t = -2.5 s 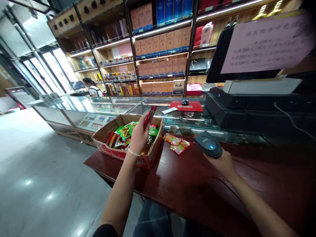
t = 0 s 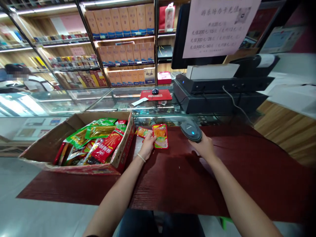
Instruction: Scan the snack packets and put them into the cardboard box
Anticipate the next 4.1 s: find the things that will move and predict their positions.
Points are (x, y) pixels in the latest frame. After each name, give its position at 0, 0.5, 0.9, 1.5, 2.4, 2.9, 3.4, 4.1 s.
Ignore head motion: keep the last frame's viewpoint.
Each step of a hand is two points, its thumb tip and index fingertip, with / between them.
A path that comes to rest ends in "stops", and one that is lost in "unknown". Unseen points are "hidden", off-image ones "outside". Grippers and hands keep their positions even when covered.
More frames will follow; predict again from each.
black handheld barcode scanner: (191, 130) (184, 136) (183, 137) (179, 140) (167, 134) (177, 130) (178, 131) (180, 129)
small red and orange snack packet: (160, 136) (153, 136) (155, 136) (155, 136) (129, 138) (110, 139) stops
small red and orange snack packet: (143, 132) (143, 132) (143, 132) (143, 132) (143, 132) (140, 132) (152, 136) (155, 128)
left hand: (158, 136)/(158, 131) (146, 131)/(159, 133) (156, 136)/(159, 132) (157, 137)/(159, 134) (122, 133)/(120, 122) (161, 140)/(152, 129) (158, 143)/(161, 137) (153, 131)/(151, 129)
right hand: (190, 139)/(192, 131) (183, 143)/(185, 135) (183, 145)/(184, 134) (181, 148)/(180, 138) (167, 142)/(167, 135) (176, 138)/(177, 132) (177, 138)/(178, 133) (178, 137)/(181, 131)

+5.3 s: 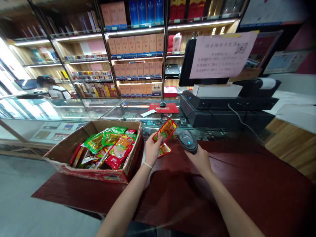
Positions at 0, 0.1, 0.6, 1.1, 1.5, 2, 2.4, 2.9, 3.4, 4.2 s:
black handheld barcode scanner: (187, 141) (188, 140) (170, 139) (183, 141) (183, 145) (183, 146) (188, 143) (179, 149) (183, 145) (160, 137)
small red and orange snack packet: (165, 132) (160, 125) (127, 138) (125, 140) (125, 140) (125, 140) (125, 140) (125, 140) (125, 140) hidden
small red and orange snack packet: (164, 150) (164, 150) (164, 150) (166, 147) (166, 149) (163, 154) (162, 147) (161, 145) (163, 144) (125, 141)
left hand: (163, 136)/(162, 133) (156, 132)/(155, 126) (124, 142)/(129, 135) (165, 148)/(167, 143) (163, 152)/(164, 146) (165, 157)/(159, 144) (162, 147)/(160, 142) (161, 145)/(161, 141) (163, 145)/(161, 141) (118, 134)/(118, 126)
right hand: (186, 148)/(188, 144) (185, 147)/(187, 143) (169, 147)/(170, 142) (183, 148)/(184, 143) (183, 153)/(186, 147) (183, 153)/(185, 149) (188, 151)/(189, 145) (180, 157)/(179, 149) (183, 153)/(183, 146) (159, 145)/(161, 140)

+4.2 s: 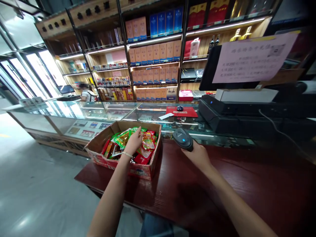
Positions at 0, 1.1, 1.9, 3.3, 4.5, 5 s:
black handheld barcode scanner: (183, 139) (206, 147) (202, 143) (210, 139) (220, 145) (225, 144)
small red and orange snack packet: (148, 141) hidden hidden (176, 126) (188, 145) (189, 143)
left hand: (142, 134)/(142, 127) (187, 152)/(189, 151) (153, 135)/(154, 132) (167, 131)/(168, 126) (183, 148)/(181, 144) (185, 148)/(182, 139)
right hand: (183, 147)/(184, 142) (205, 154)/(206, 149) (200, 150)/(201, 142) (209, 146)/(210, 137) (218, 153)/(220, 147) (222, 152)/(225, 143)

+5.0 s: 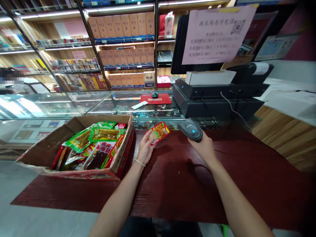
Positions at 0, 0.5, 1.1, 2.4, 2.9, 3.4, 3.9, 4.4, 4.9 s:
black handheld barcode scanner: (191, 130) (182, 140) (213, 123) (156, 132) (158, 128) (184, 122) (202, 125) (194, 129) (182, 140)
small red and orange snack packet: (159, 133) (156, 133) (183, 137) (186, 137) stops
green snack packet with clear window: (104, 134) (104, 134) (104, 134) (104, 134) (103, 130) (122, 116) (156, 127) (151, 147) (150, 149)
left hand: (154, 139)/(152, 129) (153, 138)/(141, 129) (188, 147)/(191, 143) (95, 134)/(92, 135) (92, 129)/(90, 126) (112, 124)/(109, 118) (148, 130)/(148, 126) (155, 136)/(157, 134) (156, 141)/(155, 145)
right hand: (188, 138)/(191, 128) (185, 149)/(180, 137) (208, 130)/(209, 127) (153, 141)/(154, 136) (155, 138)/(157, 133) (178, 131)/(180, 128) (193, 132)/(196, 132) (187, 136)/(189, 134) (180, 150)/(177, 137)

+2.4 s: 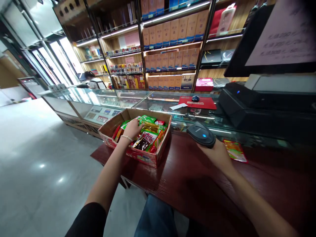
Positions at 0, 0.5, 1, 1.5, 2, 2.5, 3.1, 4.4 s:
black handheld barcode scanner: (201, 134) (205, 131) (242, 132) (270, 141) (255, 143) (235, 151) hidden (222, 147)
green snack packet with clear window: (151, 127) (152, 122) (177, 113) (203, 130) (191, 148) (189, 151) (208, 147) (242, 150)
left hand: (144, 124)/(141, 124) (143, 119)/(141, 117) (166, 118)/(164, 113) (192, 131)/(192, 127) (196, 139)/(198, 138) (195, 144)/(194, 148) (212, 144)/(212, 138) (147, 132)/(145, 132)
right hand: (197, 143)/(198, 138) (200, 140)/(201, 136) (231, 140)/(233, 137) (254, 146)/(257, 147) (243, 148)/(245, 147) (231, 161)/(227, 147) unknown

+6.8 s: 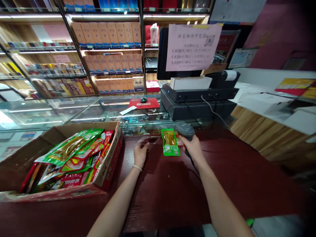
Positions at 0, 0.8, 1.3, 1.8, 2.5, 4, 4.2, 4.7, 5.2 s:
black handheld barcode scanner: (184, 130) (181, 131) (160, 131) (136, 131) (140, 131) (166, 141) (173, 134) (172, 135) (171, 136)
small red and orange snack packet: (89, 148) (89, 148) (89, 148) (92, 144) (95, 137) (143, 140) (146, 135) (163, 140) (159, 143)
white and red packet of dark snack: (148, 140) (164, 143) (163, 147) stops
left hand: (149, 142)/(148, 140) (160, 143)/(159, 136) (117, 136)/(119, 132) (101, 156)/(95, 162) (83, 144)/(80, 141) (137, 140)/(146, 139) (142, 141)/(145, 138) (165, 146)/(165, 139) (126, 136)/(129, 129)

